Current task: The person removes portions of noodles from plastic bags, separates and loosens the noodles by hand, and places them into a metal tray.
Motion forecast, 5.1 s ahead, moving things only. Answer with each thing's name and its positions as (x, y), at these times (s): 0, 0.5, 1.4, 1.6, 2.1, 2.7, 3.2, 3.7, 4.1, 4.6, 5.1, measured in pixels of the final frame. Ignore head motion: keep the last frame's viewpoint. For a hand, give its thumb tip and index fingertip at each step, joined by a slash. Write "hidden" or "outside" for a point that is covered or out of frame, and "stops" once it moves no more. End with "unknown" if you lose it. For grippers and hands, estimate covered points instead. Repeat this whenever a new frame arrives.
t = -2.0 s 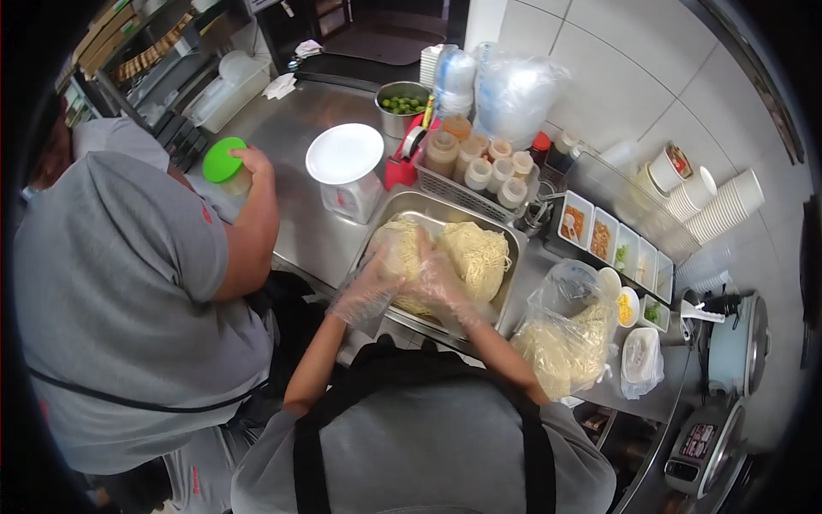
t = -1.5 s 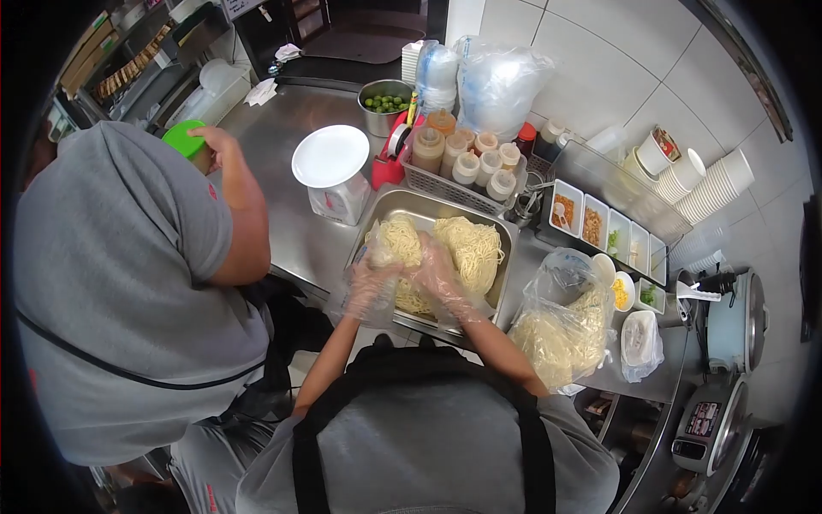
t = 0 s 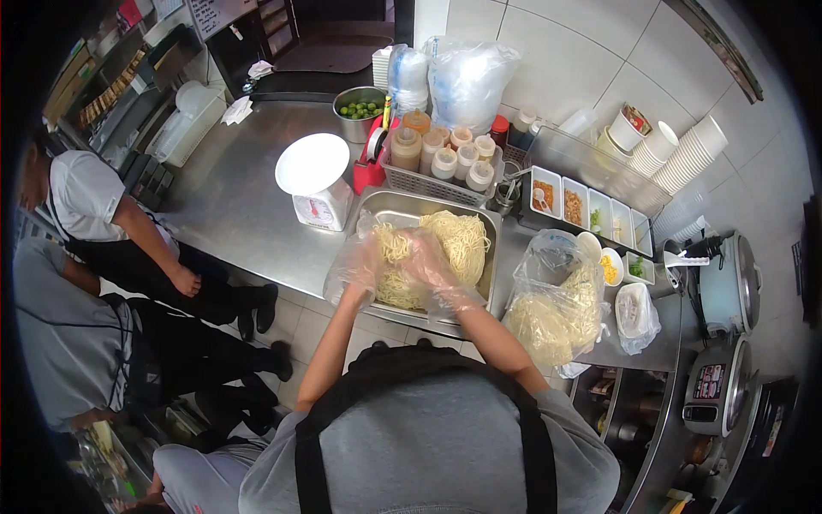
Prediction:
bunch of yellow noodles: (392, 257) (393, 256) (396, 266) (403, 259) (374, 255) (368, 254) (381, 260) (394, 267) (403, 255) (409, 268) (395, 257)
left hand: (377, 251)/(370, 242) (376, 254)/(375, 254) (396, 291)/(382, 255) (413, 278)/(389, 245) (379, 266)/(350, 244) (368, 259)/(345, 241) (374, 256)/(360, 239) (387, 274)/(370, 235) (389, 267)/(372, 234) (404, 274)/(394, 230) (386, 264)/(366, 225)
right hand: (392, 269)/(395, 232) (390, 263)/(388, 229) (407, 307)/(411, 245) (408, 275)/(403, 229) (347, 277)/(329, 239) (332, 289)/(315, 257) (337, 282)/(323, 251) (408, 284)/(401, 219) (419, 252)/(414, 228) (406, 286)/(404, 237) (390, 274)/(386, 228)

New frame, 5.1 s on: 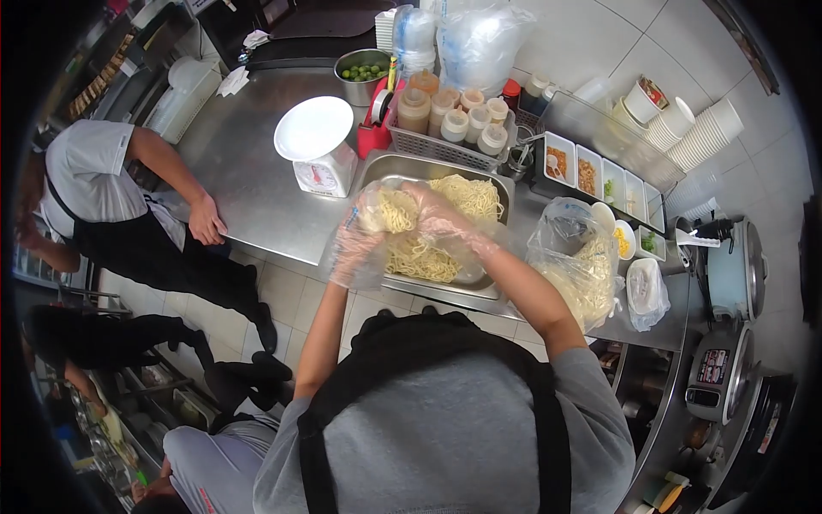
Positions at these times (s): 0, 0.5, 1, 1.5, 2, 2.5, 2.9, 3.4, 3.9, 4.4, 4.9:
left hand: (395, 230)/(372, 191) (401, 222)/(388, 188) (389, 212)/(382, 198) (399, 234)/(378, 203) (386, 226)/(372, 200) (391, 238)/(385, 222) (389, 235)/(381, 217) (403, 222)/(397, 196) (400, 225)/(395, 207) (389, 206)/(391, 201) (403, 223)/(399, 193)
right hand: (399, 241)/(394, 192) (404, 241)/(406, 191) (401, 240)/(397, 197) (404, 232)/(408, 183) (400, 226)/(404, 182) (418, 233)/(426, 192) (408, 238)/(417, 185) (421, 244)/(421, 200) (401, 236)/(405, 195) (416, 241)/(423, 198) (410, 231)/(415, 198)

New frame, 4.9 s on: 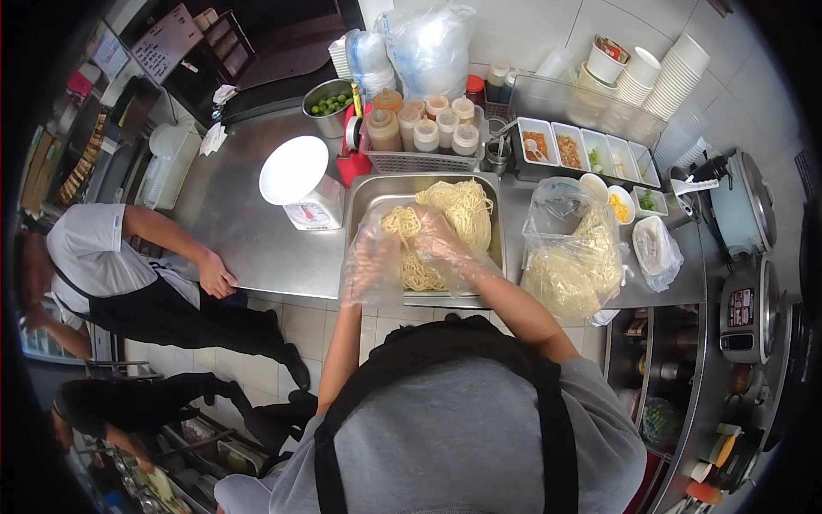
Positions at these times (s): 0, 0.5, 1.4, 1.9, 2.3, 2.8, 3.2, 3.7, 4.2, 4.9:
bunch of yellow noodles: (406, 236) (403, 246) (408, 234) (407, 239) (396, 240) (389, 236) (400, 238) (395, 231) (402, 238) (397, 240)
left hand: (395, 241)/(385, 213) (378, 254)/(363, 222) (378, 241)/(369, 214) (375, 231)/(367, 221) (364, 241)/(365, 245) (359, 242)/(369, 250) (371, 262)/(366, 257) (383, 234)/(368, 213) (383, 233)/(373, 217) (401, 248)/(376, 227)
right hand: (403, 248)/(402, 214) (424, 251)/(410, 215) (410, 221)/(408, 199) (410, 221)/(395, 189) (419, 258)/(402, 228) (405, 217)/(385, 184) (434, 240)/(416, 209) (411, 252)/(407, 219) (397, 247)/(385, 206) (395, 239)/(389, 229)

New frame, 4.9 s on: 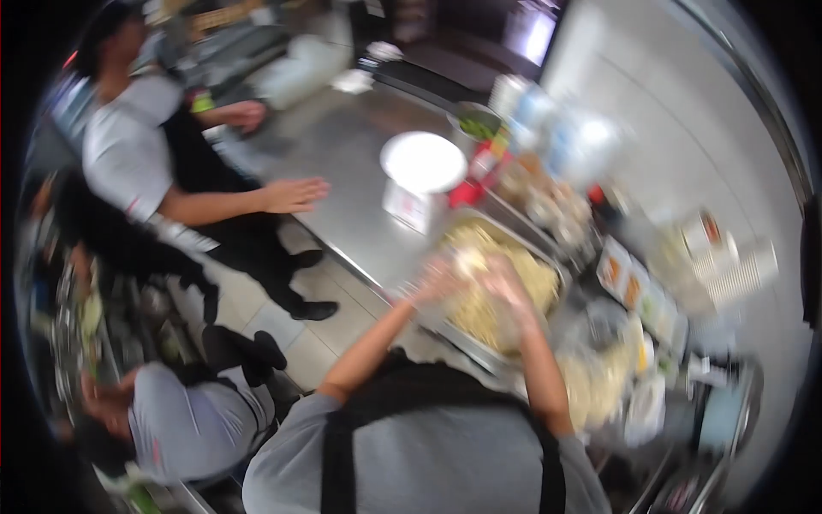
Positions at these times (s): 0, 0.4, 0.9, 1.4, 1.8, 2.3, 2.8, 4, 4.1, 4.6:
bunch of yellow noodles: (471, 276) (471, 290) (466, 274) (491, 289) (466, 279) (466, 284) (479, 277) (492, 281) (489, 277) (473, 270)
left hand: (470, 284)/(457, 254) (436, 249)/(449, 244) (443, 272)/(440, 247) (456, 258)/(448, 252) (491, 284)/(484, 255) (480, 284)/(484, 270) (475, 284)/(476, 253) (489, 283)/(487, 278) (491, 288)/(489, 283) (504, 281)/(501, 282)
right hand: (473, 275)/(472, 264) (496, 264)/(497, 248) (485, 319)/(485, 312) (508, 284)/(507, 261) (489, 282)/(500, 260) (487, 299)/(494, 269) (490, 293)/(499, 260) (505, 294)/(518, 260) (500, 300)/(514, 264) (507, 272)/(512, 261)

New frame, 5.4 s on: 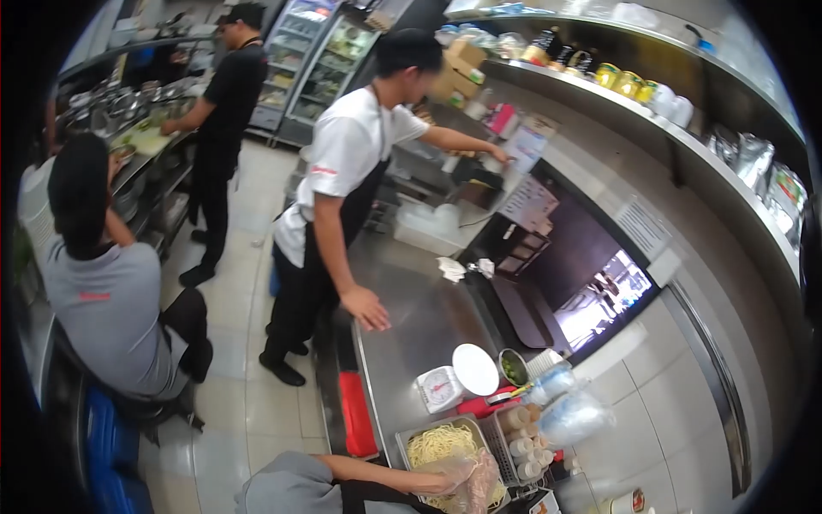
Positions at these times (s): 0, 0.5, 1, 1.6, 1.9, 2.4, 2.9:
bunch of yellow noodles: (443, 456) (441, 455) (442, 455) (443, 454) (446, 457) (466, 469) (472, 470)
left hand: (475, 464)/(470, 468) (478, 462)/(472, 466) (478, 460)/(472, 463) (483, 463)/(476, 465) (472, 475)/(471, 470) (489, 452)/(481, 458) (483, 461)/(481, 462)
right hand: (482, 454)/(479, 456) (475, 458)/(474, 460) (472, 460)/(474, 459) (474, 472)/(481, 467) (485, 467)/(475, 469) (487, 468)/(489, 469) (491, 468)/(497, 461)

